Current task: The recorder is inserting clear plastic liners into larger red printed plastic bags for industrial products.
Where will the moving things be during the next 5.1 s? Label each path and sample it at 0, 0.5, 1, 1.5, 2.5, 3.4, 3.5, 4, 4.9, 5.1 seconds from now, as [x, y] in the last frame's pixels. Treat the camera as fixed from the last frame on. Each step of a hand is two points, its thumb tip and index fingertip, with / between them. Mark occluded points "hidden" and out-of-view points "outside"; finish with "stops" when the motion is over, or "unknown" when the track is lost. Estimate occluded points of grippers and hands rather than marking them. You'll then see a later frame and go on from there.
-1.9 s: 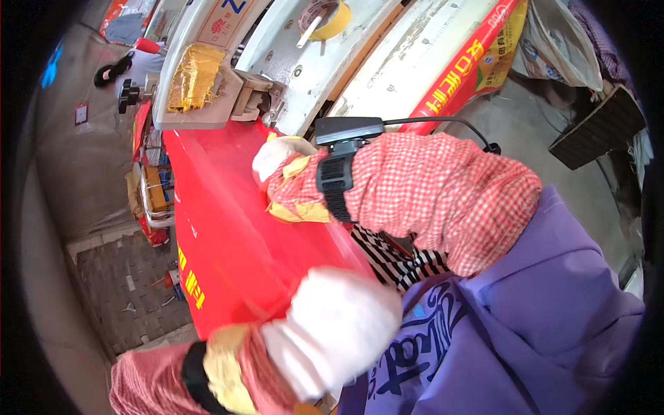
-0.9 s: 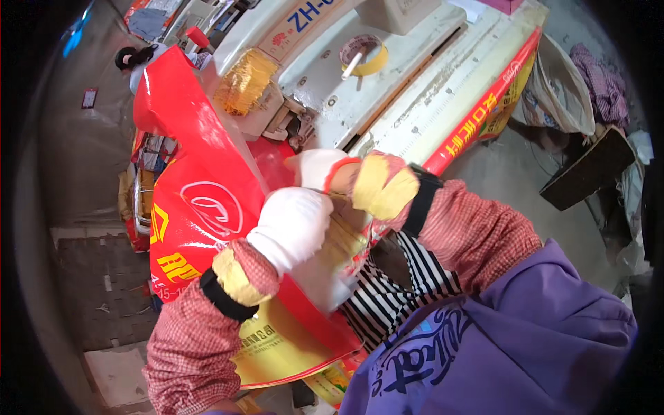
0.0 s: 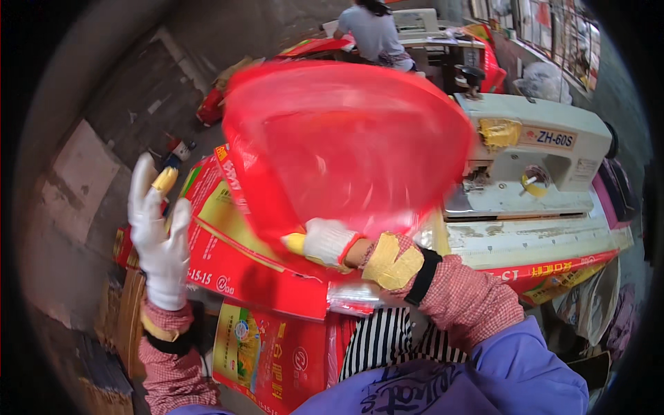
red printed plastic bag: [327, 166] [333, 245] [226, 318] [271, 372] [281, 362] [309, 361] stops
clear plastic liner: [358, 294] [358, 294] [358, 294] [358, 294] [358, 294] [365, 220] [364, 219] [378, 216] stops
left hand: [179, 197]/[166, 169] [218, 296]/[234, 284] [130, 359]/[126, 347] outside [287, 406]/[272, 403] [313, 273]/[315, 265] [315, 274]/[317, 267] [334, 285]/[338, 279] [313, 229]/[314, 231] [343, 229]/[341, 227]
right hand: [293, 236]/[312, 246] [387, 363]/[368, 347] [363, 235]/[354, 244] [321, 319]/[332, 328] [359, 339]/[355, 341] [379, 228]/[373, 228] [376, 224]/[371, 225] [359, 224]/[357, 233] [364, 225]/[366, 224] [350, 224]/[357, 228]

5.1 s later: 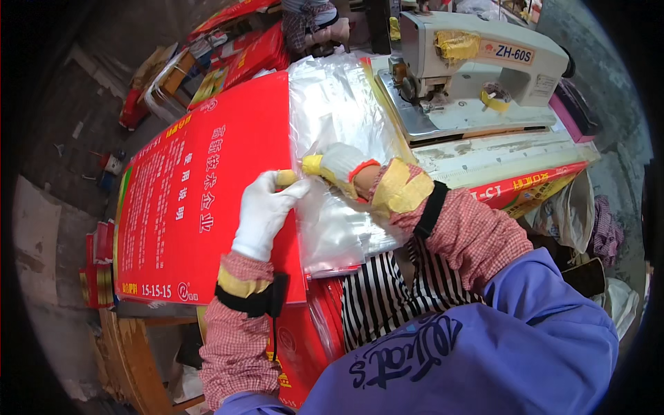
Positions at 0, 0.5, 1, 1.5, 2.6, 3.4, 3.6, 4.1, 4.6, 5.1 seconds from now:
red printed plastic bag: [207, 187] [219, 182] [211, 205] [246, 215] [297, 163] [310, 196] [291, 220] [366, 229] [330, 223] [378, 235]
clear plastic liner: [332, 166] [263, 164] [310, 205] [315, 168] [329, 136] [340, 179] [324, 205] [398, 204] [355, 205] [397, 212]
left hand: [300, 180]/[296, 180] [205, 182]/[204, 183] [305, 327]/[303, 326] [290, 86]/[299, 59] outside outside [300, 4]/[299, 1] [381, 84]/[380, 83] [362, 80]/[358, 75] [372, 93]/[381, 88]
right hand: [306, 174]/[314, 176] [304, 190]/[312, 181] [273, 138]/[281, 141] [256, 152]/[270, 126] [415, 289]/[394, 283] [396, 201]/[395, 198] [386, 180]/[387, 176] [453, 241]/[448, 237] [380, 232]/[361, 217] [463, 232]/[453, 224]

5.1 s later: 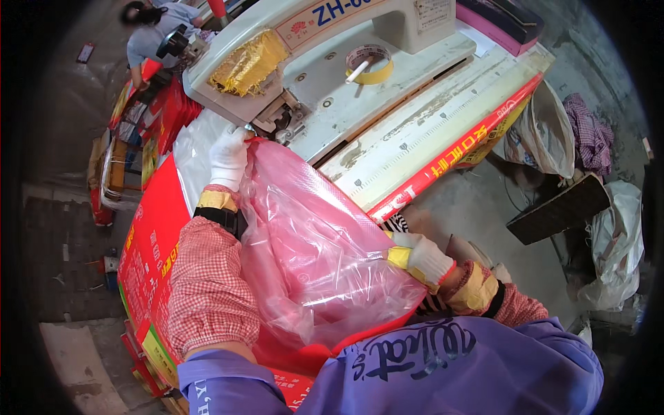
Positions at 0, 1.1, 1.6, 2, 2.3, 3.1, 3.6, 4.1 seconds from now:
red printed plastic bag: [311, 275] [284, 283] [282, 281] [283, 268] [284, 272] [294, 277] [265, 247] [227, 245]
clear plastic liner: [316, 249] [295, 257] [284, 257] [282, 248] [287, 247] [298, 257] [252, 193] [251, 212]
left hand: [243, 138]/[249, 127] [250, 158]/[256, 152] [231, 147]/[228, 138] [242, 141]/[234, 118] [238, 144]/[240, 135] [243, 160]/[252, 147] [201, 108]/[203, 106] [191, 117]/[189, 107]
right hand: [385, 250]/[374, 242] [399, 286]/[396, 282] [359, 271]/[342, 249] [360, 272]/[348, 253] [365, 273]/[356, 256] [384, 270]/[384, 265] [303, 195]/[312, 191] [291, 166]/[283, 172]

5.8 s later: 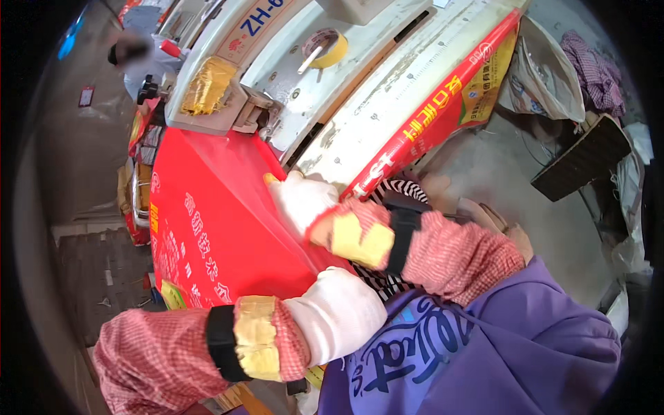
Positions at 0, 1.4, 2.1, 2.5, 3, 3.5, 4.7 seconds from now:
red printed plastic bag: [223, 218] [198, 213] [205, 189] [193, 211] [203, 203] [177, 186] [242, 273]
clear plastic liner: [249, 176] [228, 157] [210, 157] [228, 170] [206, 174] [216, 143] hidden
left hand: [353, 322]/[349, 319] [309, 275]/[307, 268] [160, 213]/[142, 202] [310, 287]/[310, 278] [210, 258]/[208, 237] [271, 168]/[269, 166] [230, 356]/[235, 351]
right hand: [278, 206]/[267, 202] [330, 152]/[336, 158] [280, 179]/[263, 180] [313, 177]/[310, 183] [311, 158]/[318, 158] [268, 160]/[266, 156] [291, 203]/[290, 215]

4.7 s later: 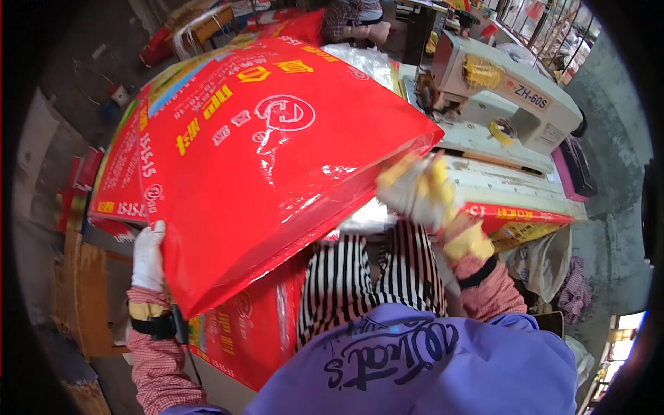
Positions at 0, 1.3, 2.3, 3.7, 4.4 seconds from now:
red printed plastic bag: [275, 161] [244, 311] [275, 303] hidden hidden
clear plastic liner: [368, 73] [368, 73] [351, 130] [326, 119] [299, 114]
left hand: [162, 218]/[171, 219] [283, 397]/[281, 398] [329, 190]/[324, 154] [250, 88]/[252, 93] [254, 85]/[257, 88]
right hand: [429, 169]/[419, 174] [293, 233]/[292, 232] [348, 142]/[349, 144] [335, 126]/[327, 112] [324, 170]/[317, 156]

